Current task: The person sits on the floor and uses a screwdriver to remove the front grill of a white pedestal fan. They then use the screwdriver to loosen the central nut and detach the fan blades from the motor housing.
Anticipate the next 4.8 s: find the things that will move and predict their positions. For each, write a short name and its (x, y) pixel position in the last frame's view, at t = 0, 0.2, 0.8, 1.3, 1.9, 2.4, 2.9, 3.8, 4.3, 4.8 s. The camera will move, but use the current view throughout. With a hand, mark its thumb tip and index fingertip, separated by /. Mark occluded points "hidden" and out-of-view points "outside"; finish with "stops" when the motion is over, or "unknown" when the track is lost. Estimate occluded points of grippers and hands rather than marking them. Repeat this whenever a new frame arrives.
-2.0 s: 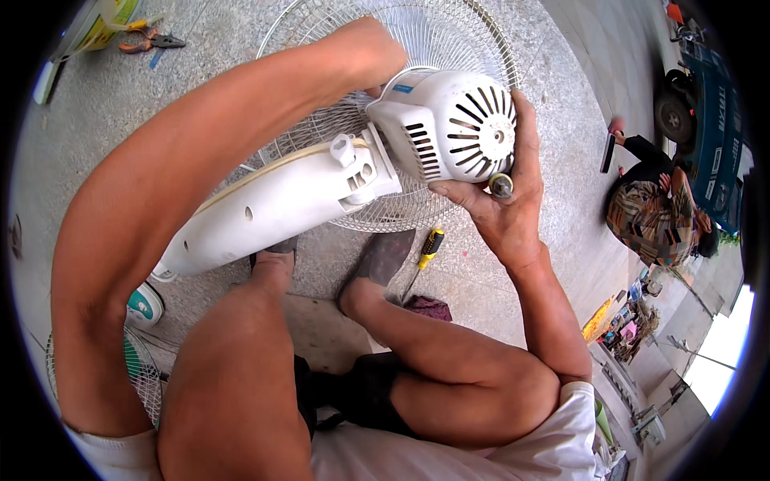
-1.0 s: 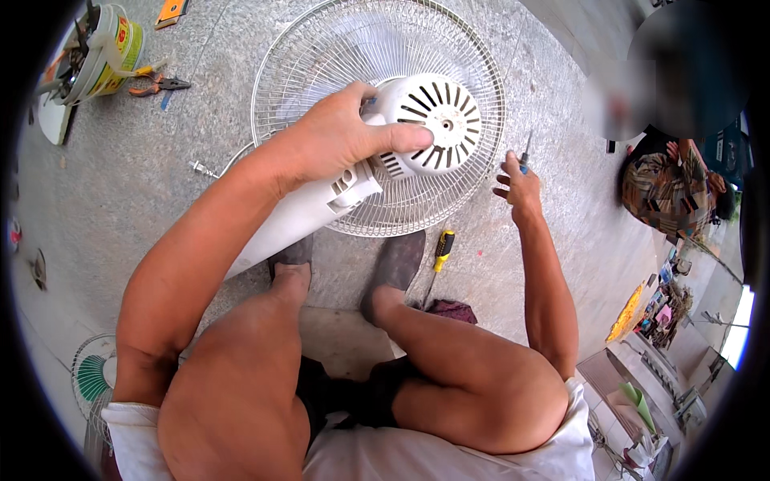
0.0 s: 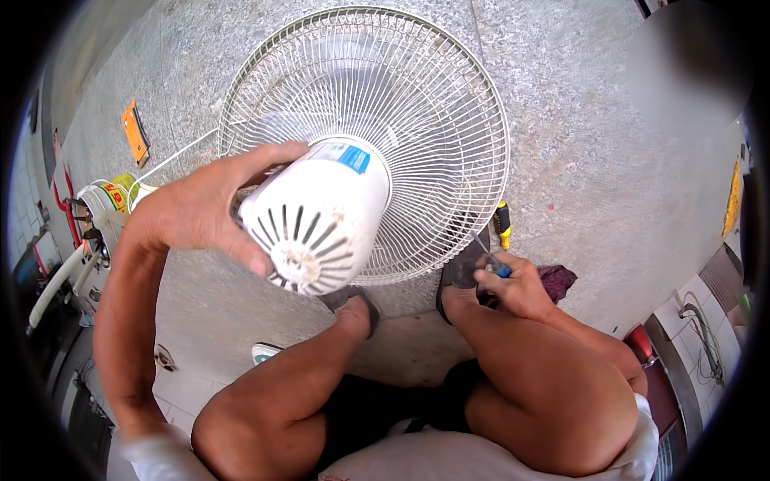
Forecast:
white electric fan with wire grille: (343, 174) (345, 170) (340, 165) (340, 165) (329, 154) (331, 148) (330, 150) (348, 159) stops
screwdriver with blue-taped yellow handle: (498, 268) (531, 260) (354, 259) (470, 135) (399, 96) (372, 92) (363, 106) (395, 92) (396, 87) (376, 75)
left hand: (271, 292)/(309, 153) (264, 299)/(304, 154) (285, 312)/(286, 140) (360, 289)/(305, 163) (373, 301)/(299, 156) (376, 307)/(306, 155) (372, 301)/(310, 164) (380, 301)/(345, 178) (381, 302)/(346, 180) (358, 269)/(336, 181)
right hand: (479, 276)/(485, 275) (500, 263)/(509, 259) (346, 289)/(317, 175) (449, 163)/(440, 120) (416, 108)/(399, 82) (381, 78)/(374, 58) (362, 83)/(363, 67) (410, 87)/(420, 77) (435, 178)/(449, 170) (367, 80)/(389, 79)

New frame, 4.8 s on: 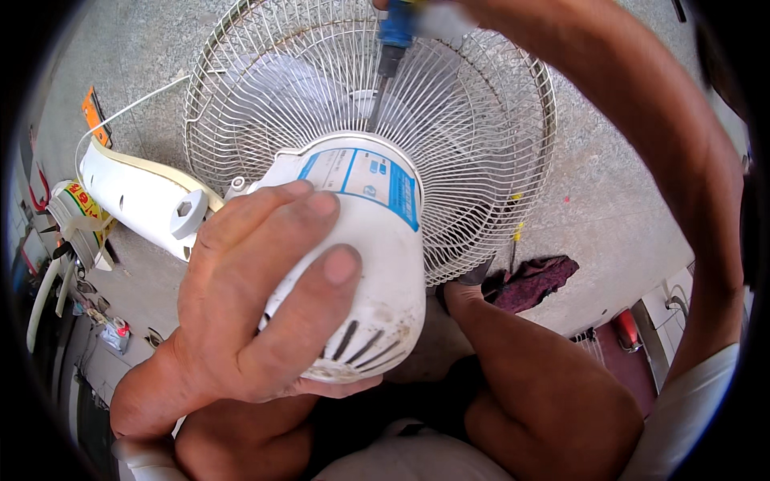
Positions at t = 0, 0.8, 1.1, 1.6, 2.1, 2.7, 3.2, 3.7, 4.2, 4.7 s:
white electric fan with wire grille: (355, 173) (362, 224) (378, 189) (372, 188) (372, 182) (369, 182) (360, 178) (364, 178) (401, 201) (390, 209)
screwdriver with blue-taped yellow handle: (396, 36) (436, 59) (449, 68) (379, 40) (338, 46) (369, 4) (335, 54) (331, 54) (550, 170) (506, 229)
left hand: (368, 329)/(339, 243) (372, 365)/(367, 237) (370, 366)/(364, 236) (382, 367)/(365, 251) (385, 360)/(370, 259) (378, 369)/(379, 248) (376, 336)/(379, 281) (381, 359)/(376, 257) (349, 351)/(311, 209) (328, 326)/(304, 219)
right hand: (382, 44)/(415, 44) (285, 13)/(349, 28) outside outside outside outside outside outside (595, 98)/(576, 124) (515, 240)/(517, 216)

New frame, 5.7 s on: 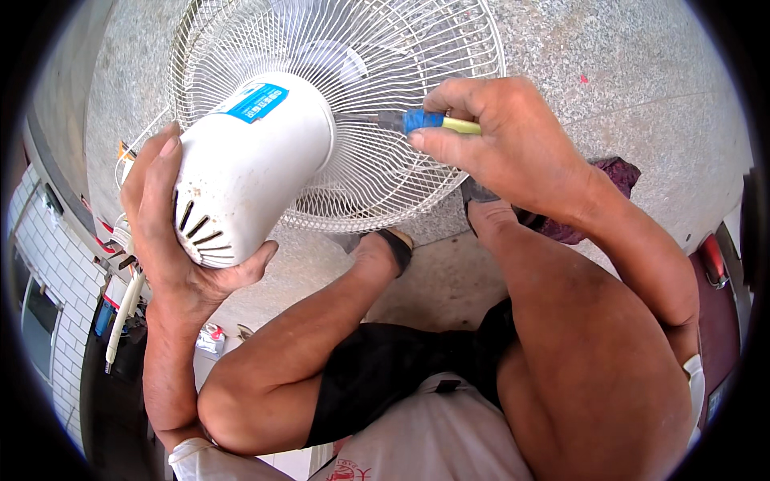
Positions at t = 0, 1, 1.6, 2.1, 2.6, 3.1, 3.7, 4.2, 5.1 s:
white electric fan with wire grille: (279, 123) (280, 134) (277, 142) (276, 142) (279, 143) (277, 144) (279, 112) (250, 68) (235, 70)
screwdriver with blue-taped yellow handle: (416, 121) (427, 147) (417, 157) (348, 142) (407, 147) (488, 101) (525, 22) (494, 24) (416, 36)
left hand: (280, 240)/(176, 136) (278, 224)/(178, 119) (282, 219)/(186, 121) (283, 216)/(185, 119) (278, 214)/(182, 117) (273, 210)/(179, 115) (262, 193)/(152, 102) (224, 117)/(118, 53) (223, 129)/(133, 47)
right hand: (420, 139)/(430, 118) (427, 164)/(434, 147) (411, 172)/(430, 161) (388, 149)/(401, 145) (404, 161)/(425, 150) (477, 120)/(500, 109) (496, 26)/(496, 32) outside (422, 56)/(421, 27)

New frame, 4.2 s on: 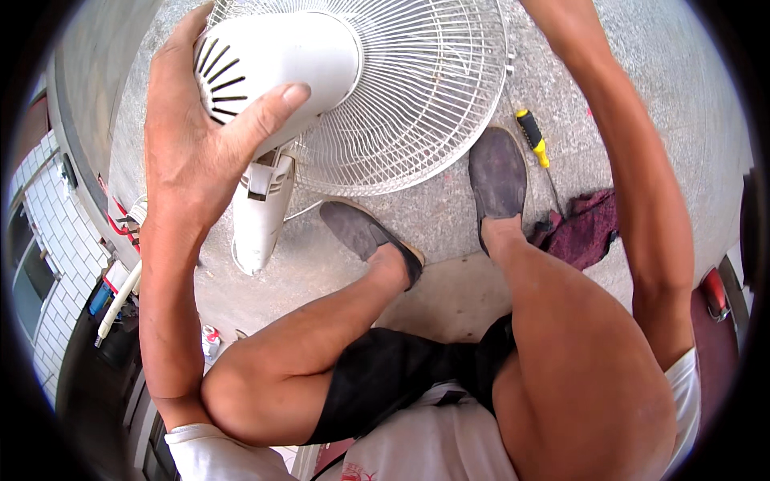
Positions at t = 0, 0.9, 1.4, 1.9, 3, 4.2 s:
screwdriver with blue-taped yellow handle: (513, 60) (449, 65) (444, 57) (436, 45) (433, 84) (436, 94)
left hand: (296, 101)/(199, 26) (290, 112)/(214, 25) (292, 107)/(219, 22) (285, 106)/(213, 25) (291, 110)/(221, 24) (290, 101)/(215, 21)
right hand: outside (453, 82)/(454, 58) (437, 68)/(449, 61) (440, 57)/(446, 39) (431, 103)/(447, 82) (424, 103)/(445, 99)

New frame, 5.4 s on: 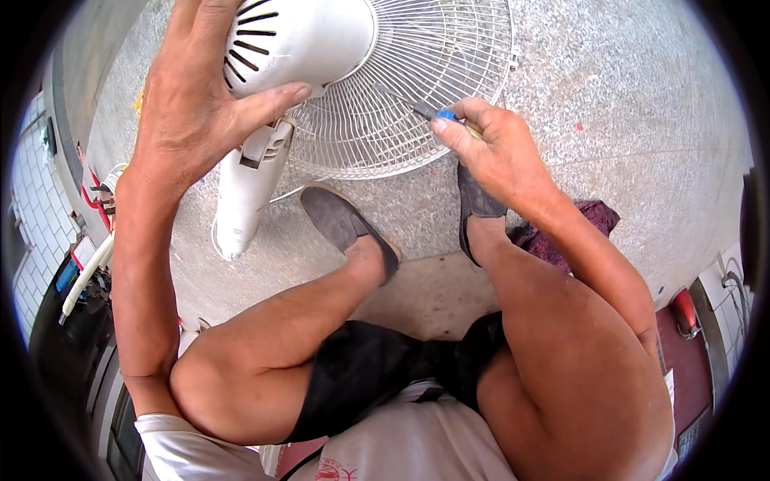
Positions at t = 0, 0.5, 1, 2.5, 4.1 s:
screwdriver with blue-taped yellow handle: (443, 117) (442, 89) (435, 90) (412, 63) (416, 86)
left hand: (292, 92)/outside (279, 71)/outside (286, 73)/outside (284, 65)/outside (282, 59)/outside
right hand: (436, 122)/(448, 125) (434, 96)/(446, 93) (426, 99)/(435, 96) (414, 63)/(432, 84) (403, 98)/(426, 97)

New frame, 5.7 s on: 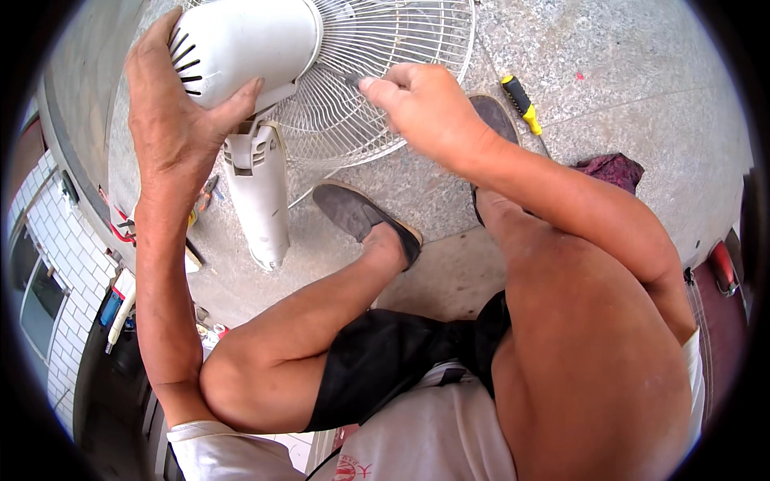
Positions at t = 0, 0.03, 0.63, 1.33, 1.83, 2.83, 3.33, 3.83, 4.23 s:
white electric fan with wire grille: (279, 51) (279, 52) (276, 51) (271, 47) (269, 56) (269, 63) (264, 71) (260, 118) (268, 122)
screwdriver with blue-taped yellow handle: (360, 82) (360, 83) (362, 76) (372, 79) (365, 85) (349, 97) (339, 72) (286, 85) (285, 50)
left hand: (247, 77)/(171, 14) (247, 77)/(171, 14) (245, 76)/(168, 17) (249, 77)/(177, 12) (237, 79)/(165, 12) (232, 109)/(167, 28) (237, 103)/(169, 18) (242, 100)/(173, 16) (250, 90)/(181, 8)
right hand: (363, 93)/(381, 107) (363, 96)/(386, 102) (354, 93)/(387, 97) (383, 102)/(400, 106) (365, 94)/(374, 79) (347, 106)/(359, 100) (349, 76)/(341, 57) (291, 97)/(281, 85) (284, 65)/(290, 38)

